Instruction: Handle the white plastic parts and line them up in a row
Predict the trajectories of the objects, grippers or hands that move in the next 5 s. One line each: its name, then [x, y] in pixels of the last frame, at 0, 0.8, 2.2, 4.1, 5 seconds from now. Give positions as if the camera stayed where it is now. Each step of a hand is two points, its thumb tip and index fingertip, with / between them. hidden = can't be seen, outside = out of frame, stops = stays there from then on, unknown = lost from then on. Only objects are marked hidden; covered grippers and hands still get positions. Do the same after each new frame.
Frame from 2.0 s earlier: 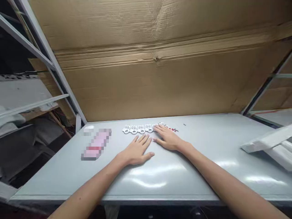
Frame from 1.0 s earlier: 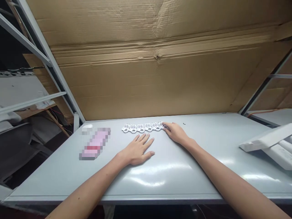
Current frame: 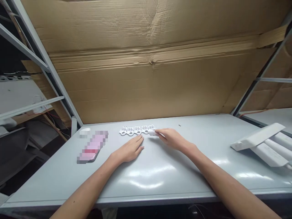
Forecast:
white plastic part: [152, 132] [148, 144] [148, 145] [146, 144] [158, 128]
left hand: [145, 148]/[145, 139] [147, 149]/[147, 143] [150, 150]/[147, 145] [140, 142]/[141, 141] [137, 139]/[135, 137]
right hand: [157, 133]/[159, 140] [154, 144]/[150, 146] [153, 130]/[152, 130] [149, 149]/[142, 141] [160, 131]/[154, 130]

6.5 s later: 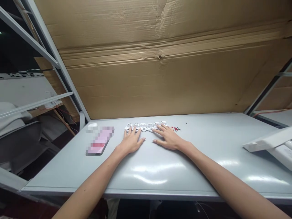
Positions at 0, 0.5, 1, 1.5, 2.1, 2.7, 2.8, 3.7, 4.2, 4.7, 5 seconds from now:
white plastic part: [129, 127] [128, 127] [128, 127] [128, 126] [128, 127] [128, 127] [128, 127] [130, 126] [129, 127] [137, 130] [149, 140]
left hand: [145, 138]/[141, 129] [146, 138]/[143, 129] [146, 139]/[143, 130] [147, 138]/[143, 129] [149, 142]/[148, 135] [152, 147]/[152, 138] [153, 147]/[152, 138] [132, 128]/[132, 122] [131, 129]/[130, 124] [142, 133]/[139, 123] [154, 147]/[152, 133]
right hand: [153, 141]/[152, 130] [153, 141]/[151, 131] [152, 142]/[150, 130] [152, 142]/[151, 130] [153, 145]/[150, 139] [155, 145]/[153, 137] [155, 145]/[152, 137] [155, 147]/[153, 139] [156, 146]/[154, 139] [163, 132]/[160, 130] [174, 127]/[172, 127]

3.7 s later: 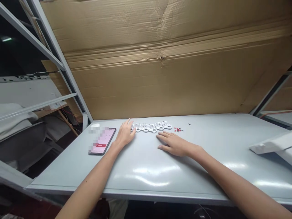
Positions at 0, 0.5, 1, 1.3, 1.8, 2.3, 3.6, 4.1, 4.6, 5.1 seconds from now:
white plastic part: [132, 127] [131, 128] [139, 131] [151, 141] [151, 141] [152, 141] stops
small red piece: hidden hidden hidden hidden hidden [169, 122] [157, 129] [156, 135] hidden hidden
left hand: [134, 128]/[134, 122] [133, 130]/[132, 124] [144, 134]/[141, 123] [156, 148]/[154, 134] [154, 147]/[153, 137] [154, 149]/[153, 137] [154, 147]/[152, 140] [154, 148]/[154, 137] [155, 148]/[155, 138] [157, 149]/[156, 137]
right hand: [157, 147]/[155, 140] [158, 147]/[156, 140] [165, 133]/[162, 130] [177, 128]/[174, 127] [175, 127]/[173, 127] [169, 121]/[169, 123] [159, 128]/[157, 129] [155, 135]/[154, 137] [156, 140]/[154, 142] [159, 142]/[153, 143]

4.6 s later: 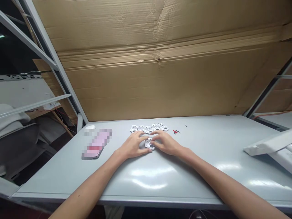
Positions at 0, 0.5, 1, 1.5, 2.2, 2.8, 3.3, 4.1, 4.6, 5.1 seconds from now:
white plastic part: [150, 144] [150, 144] [133, 133] [128, 129] stops
white plastic part: [134, 128] [134, 128] [134, 128] [134, 128] [135, 130] [135, 134] [136, 137] [147, 142] [150, 142] [150, 142]
small red piece: hidden hidden hidden hidden hidden [160, 125] [159, 126] [156, 129] [155, 132] hidden
left hand: [151, 151]/[152, 140] [154, 151]/[153, 140] [137, 138]/[134, 131] [128, 132]/[127, 126] [133, 135]/[137, 128] [138, 136]/[138, 132] [139, 140]/[137, 138] [148, 148]/[147, 143] [151, 149]/[150, 141] [152, 148]/[151, 140]
right hand: [153, 142]/[150, 145] [156, 144]/[150, 145] [155, 142]/[150, 140] [163, 135]/[159, 134] [166, 139]/[165, 141] [159, 125]/[159, 128] [161, 127]/[158, 126] [158, 131]/[156, 130] [155, 133]/[154, 136] [153, 141]/[150, 143]

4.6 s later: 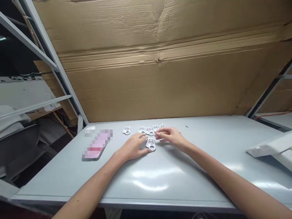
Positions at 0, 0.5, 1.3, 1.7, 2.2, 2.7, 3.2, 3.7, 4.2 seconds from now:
white plastic part: [151, 143] [151, 144] [148, 143] [134, 137] [133, 131] stops
white plastic part: [142, 130] [142, 130] [142, 130] [142, 130] [142, 130] [142, 130] [142, 130] [144, 137] [144, 137]
left hand: [152, 151]/[151, 142] [153, 150]/[151, 141] [150, 149]/[148, 143] [135, 140]/[134, 137] [134, 135]/[133, 128] [134, 134]/[133, 128] [147, 144]/[146, 135] [147, 142]/[147, 140] [145, 143]/[146, 135]
right hand: [156, 134]/[155, 137] [154, 142]/[151, 144] [154, 149]/[146, 149] [153, 145]/[148, 142] [153, 147]/[149, 145] [152, 147]/[150, 148] [165, 133]/[162, 132] [178, 133]/[175, 134] [176, 132]/[174, 133]

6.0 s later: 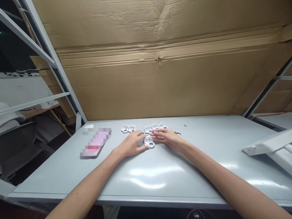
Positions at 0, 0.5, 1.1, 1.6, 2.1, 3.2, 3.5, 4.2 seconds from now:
small red piece: [152, 132] [153, 133] [150, 139] [151, 140] hidden hidden hidden hidden
right hand: [153, 134]/[152, 134] [153, 134]/[151, 137] [151, 140]/[149, 142] [153, 141]/[150, 144] [153, 142]/[147, 141] [153, 139]/[151, 142] stops

